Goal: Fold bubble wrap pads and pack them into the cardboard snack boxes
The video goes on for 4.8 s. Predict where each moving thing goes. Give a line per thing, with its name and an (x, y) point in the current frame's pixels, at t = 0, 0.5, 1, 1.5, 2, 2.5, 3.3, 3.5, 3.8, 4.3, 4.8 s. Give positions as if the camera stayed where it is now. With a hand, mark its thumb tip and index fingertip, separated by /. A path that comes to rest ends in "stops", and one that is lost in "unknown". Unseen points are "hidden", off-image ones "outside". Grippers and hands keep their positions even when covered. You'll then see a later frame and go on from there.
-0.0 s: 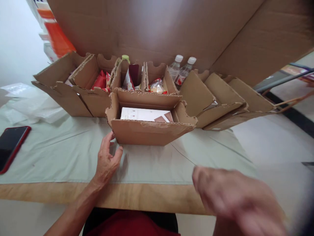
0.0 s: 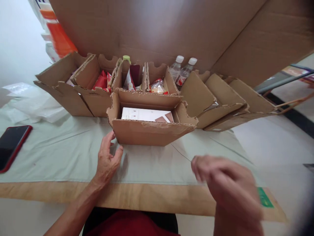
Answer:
short bubble wrap sheet: (33, 105) (33, 105) (40, 100) outside outside (138, 205) (138, 175) (143, 175) (142, 176) (141, 176) (137, 183)
left hand: (119, 146)/(115, 131) (121, 151)/(116, 128) (47, 105)/(47, 106) outside outside/(88, 208) (111, 197)/(114, 175) (124, 181)/(131, 168) (122, 184)/(130, 169) (129, 189)/(141, 175) (130, 199)/(139, 176) (105, 172)/(102, 171)
right hand: (200, 155)/(194, 152) (175, 152)/(176, 143) (171, 159)/(171, 153) (153, 172)/(151, 165) (136, 204)/(132, 178) (172, 176)/(170, 177) (139, 182)/(142, 164) (167, 192)/(162, 181) (151, 175)/(146, 163) (172, 185)/(166, 171) (168, 177)/(167, 178)

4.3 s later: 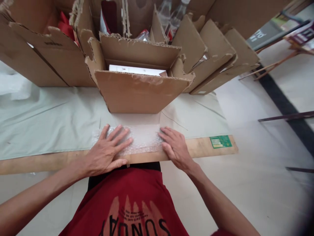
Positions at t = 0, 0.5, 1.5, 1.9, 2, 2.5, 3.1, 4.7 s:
short bubble wrap sheet: (132, 136) (130, 143) (84, 125) (67, 128) (84, 132) (57, 128) outside outside
long bubble wrap strip: (17, 88) (17, 88) (17, 88) (17, 88) (17, 88) outside (31, 125) (69, 109)
left hand: (125, 156)/(131, 138) (97, 138)/(94, 137) (96, 155)/(106, 145) (81, 148)/(85, 139) (20, 112)/(19, 101) outside outside/(10, 127) outside
right hand: (161, 141)/(156, 131) (158, 136)/(157, 136) (117, 150)/(115, 148) (120, 148)/(113, 144) (122, 143)/(117, 142) (104, 140)/(107, 145) (17, 171)/outside (86, 117)/(84, 112)

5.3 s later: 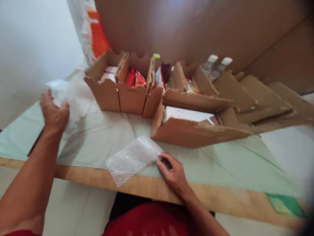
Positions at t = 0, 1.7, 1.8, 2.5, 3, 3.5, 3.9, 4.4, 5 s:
short bubble wrap sheet: (76, 97) hidden hidden hidden hidden (76, 119) stops
long bubble wrap strip: (133, 159) (163, 172) (165, 168) (153, 159) (153, 160) (145, 171) (141, 168) (138, 160) (137, 152)
left hand: (76, 98)/(68, 94) (131, 166)/(125, 160) unknown
right hand: (158, 161)/(157, 158) (215, 180)/(220, 172) (211, 172)/(215, 162) (163, 180)/(161, 164) (193, 162)/(192, 155) (185, 202)/(180, 188) (164, 208)/(158, 181) (163, 199)/(153, 187) (152, 180)/(150, 158)

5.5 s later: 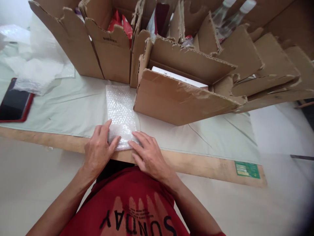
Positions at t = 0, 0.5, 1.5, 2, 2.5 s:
long bubble wrap strip: (121, 118) (119, 121) (120, 133) (121, 131) (129, 157)
left hand: (117, 135)/(110, 122) (114, 142)/(116, 136) (112, 147)/(115, 137) (103, 145)/(100, 134) (129, 159)/(128, 145)
right hand: (136, 150)/(129, 142) (131, 141)/(128, 135) (127, 145)/(122, 139) (126, 138)/(123, 132) (132, 159)/(135, 137)

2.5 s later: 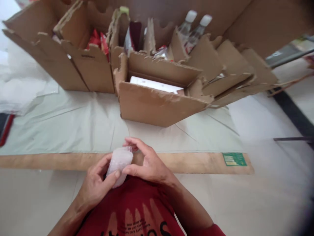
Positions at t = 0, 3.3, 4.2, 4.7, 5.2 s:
cardboard box with white carton: (159, 95) (146, 96) (198, 129) (197, 119) (195, 99)
long bubble wrap strip: (119, 165) (183, 96) (237, 144) (227, 133) (203, 113)
left hand: (119, 167)/(118, 153) (133, 110)/(131, 92) (171, 136)/(168, 117) (164, 130)/(155, 113) (160, 131)/(157, 117)
right hand: (121, 166)/(123, 143) (176, 120)/(180, 106) (218, 161)/(228, 155) (216, 150)/(239, 131) (186, 120)/(223, 117)

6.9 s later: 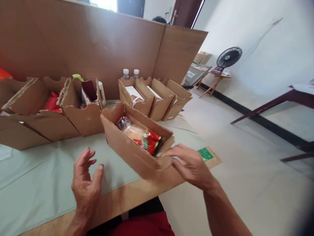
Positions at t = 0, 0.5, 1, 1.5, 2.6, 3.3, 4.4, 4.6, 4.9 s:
cardboard box with red snack packet: (137, 140) (148, 139) (144, 123) (146, 121) stops
short bubble wrap sheet: hidden hidden hidden outside hidden (100, 177) (110, 169) (116, 166) (111, 168)
left hand: (102, 161)/(89, 148) (128, 163)/(123, 149) (126, 150)/(122, 136) (128, 160)/(119, 141) unknown
right hand: (167, 153)/(161, 153) (169, 154)/(169, 147) (159, 140)/(158, 137) (157, 155)/(158, 146) (96, 198)/(92, 184) (104, 194)/(97, 177) (140, 161)/(141, 155) (140, 161)/(137, 153) (121, 179)/(115, 168)

